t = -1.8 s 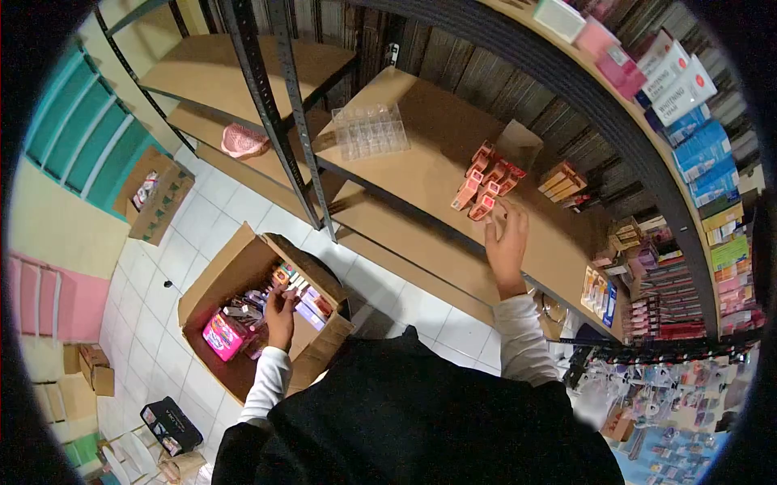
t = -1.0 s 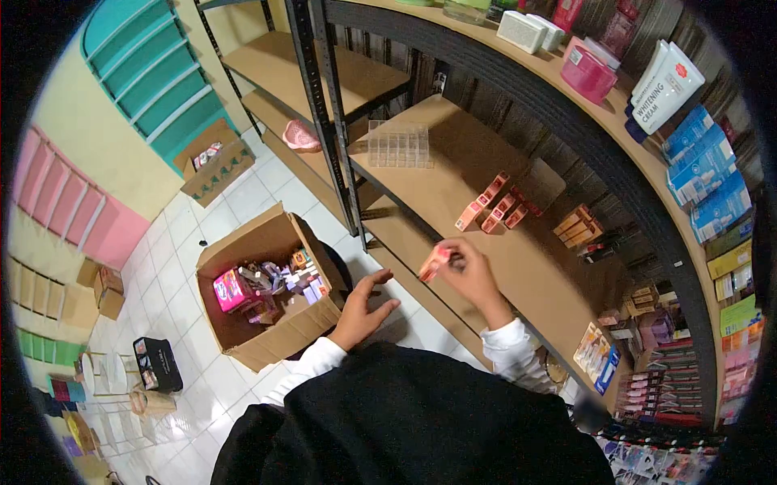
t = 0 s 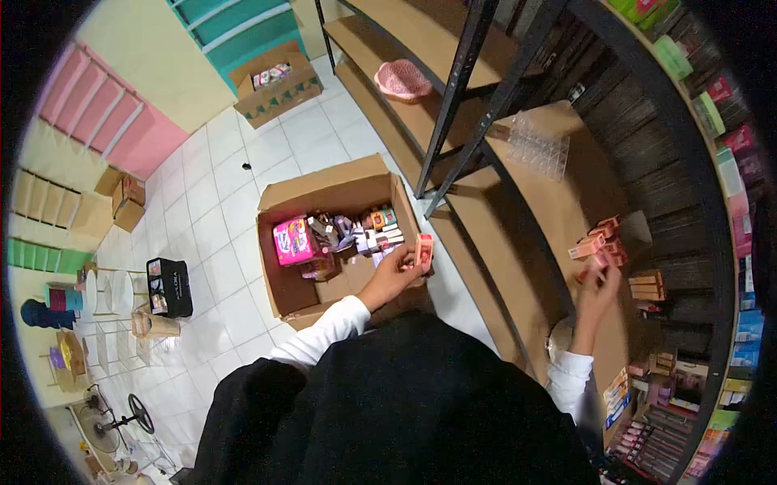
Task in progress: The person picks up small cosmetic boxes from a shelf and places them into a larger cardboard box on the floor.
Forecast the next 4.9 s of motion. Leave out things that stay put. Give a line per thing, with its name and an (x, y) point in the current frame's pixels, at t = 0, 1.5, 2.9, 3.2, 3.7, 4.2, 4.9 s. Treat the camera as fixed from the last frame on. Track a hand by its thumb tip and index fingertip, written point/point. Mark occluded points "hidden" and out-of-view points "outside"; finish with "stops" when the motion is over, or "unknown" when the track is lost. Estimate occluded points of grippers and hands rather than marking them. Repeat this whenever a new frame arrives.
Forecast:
small orange cosmetic box: (424, 251) (408, 261) (409, 266) (409, 266) hidden hidden hidden
small orange cosmetic box: (599, 261) (401, 263) (403, 267) (411, 265) hidden hidden hidden
bunch of orange cosmetic boxes: (585, 247) (585, 247) (585, 247) (585, 247) (587, 248) (522, 257) (443, 244)
left hand: (425, 267)/(425, 251) (407, 266)/(395, 263) (399, 265)/(399, 247) (395, 235)/(387, 215) (459, 267)/(457, 240) (519, 281)/(519, 256) (449, 268)/(444, 236)
right hand: (589, 263)/(596, 253) (445, 267)/(458, 247) (489, 267)/(504, 250) (588, 263)/(608, 250) (587, 254)/(607, 238) (526, 277)/(552, 246) (466, 257)/(467, 233)

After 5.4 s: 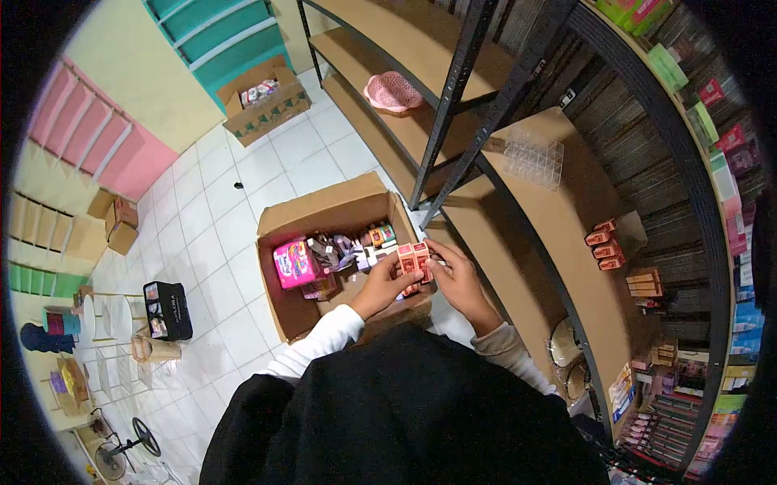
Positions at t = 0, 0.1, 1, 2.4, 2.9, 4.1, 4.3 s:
bunch of orange cosmetic boxes: (414, 262) (410, 260) (408, 284) stops
left hand: (420, 275)/(419, 255) (417, 274)/(416, 256) (413, 286)/(403, 282) (396, 284)/(389, 288) (397, 282)/(389, 286) (410, 284)/(409, 274) (408, 286)/(407, 275)
right hand: (430, 261)/(428, 239) (425, 261)/(424, 241) (470, 289)/(478, 272) (457, 294)/(466, 275) (459, 296)/(468, 276) stops

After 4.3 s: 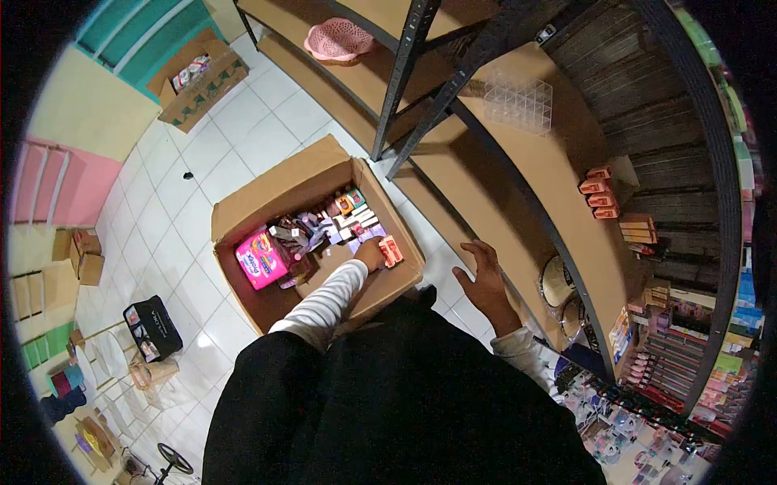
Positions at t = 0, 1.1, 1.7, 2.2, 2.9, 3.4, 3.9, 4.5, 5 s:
bunch of orange cosmetic boxes: (390, 251) (414, 264) (414, 264) hidden hidden hidden hidden hidden hidden
pair of orange cosmetic boxes: (603, 206) (610, 206) (597, 240) (431, 265) (391, 250) (390, 252) (390, 252) (400, 254) (401, 257)
left hand: (389, 255)/(386, 242) (400, 248)/(384, 222) (509, 291)/(506, 259) (431, 273)/(427, 260) (400, 257)/(388, 262) (387, 257)/(377, 259) (382, 254)/(376, 235) (391, 257)/(391, 240) (362, 248)/(349, 224)
right hand: (457, 272)/(466, 246) (602, 207)/(615, 196) (590, 239)/(590, 223) (441, 270)/(437, 237) (463, 258)/(473, 230) (453, 260)/(463, 231) (467, 263)/(477, 235) (536, 238)/(549, 216) (590, 187)/(618, 161)

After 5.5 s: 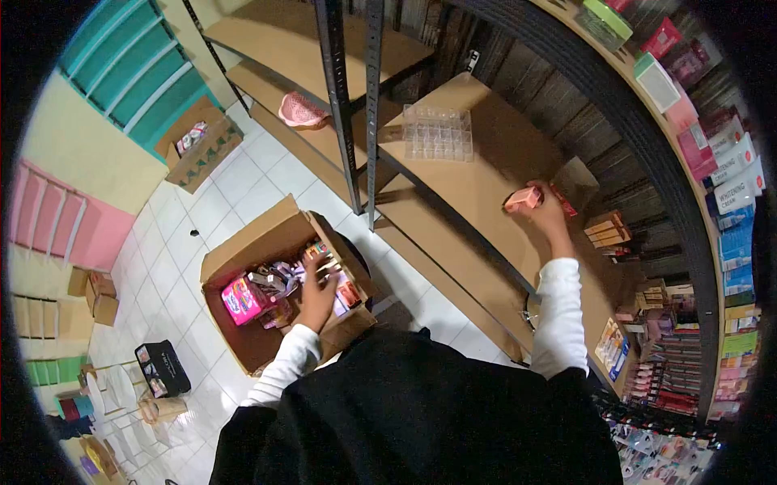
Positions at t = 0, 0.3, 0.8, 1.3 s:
pair of orange cosmetic boxes: (523, 199) (414, 263) (321, 284) (323, 288)
left hand: (341, 276)/(325, 254) (406, 301)/(392, 255) (326, 297)/(328, 287) (315, 289)/(321, 295)
right hand: (516, 208)/(528, 183) (405, 280)/(409, 246) (326, 286)/(327, 273) (330, 282)/(333, 282)

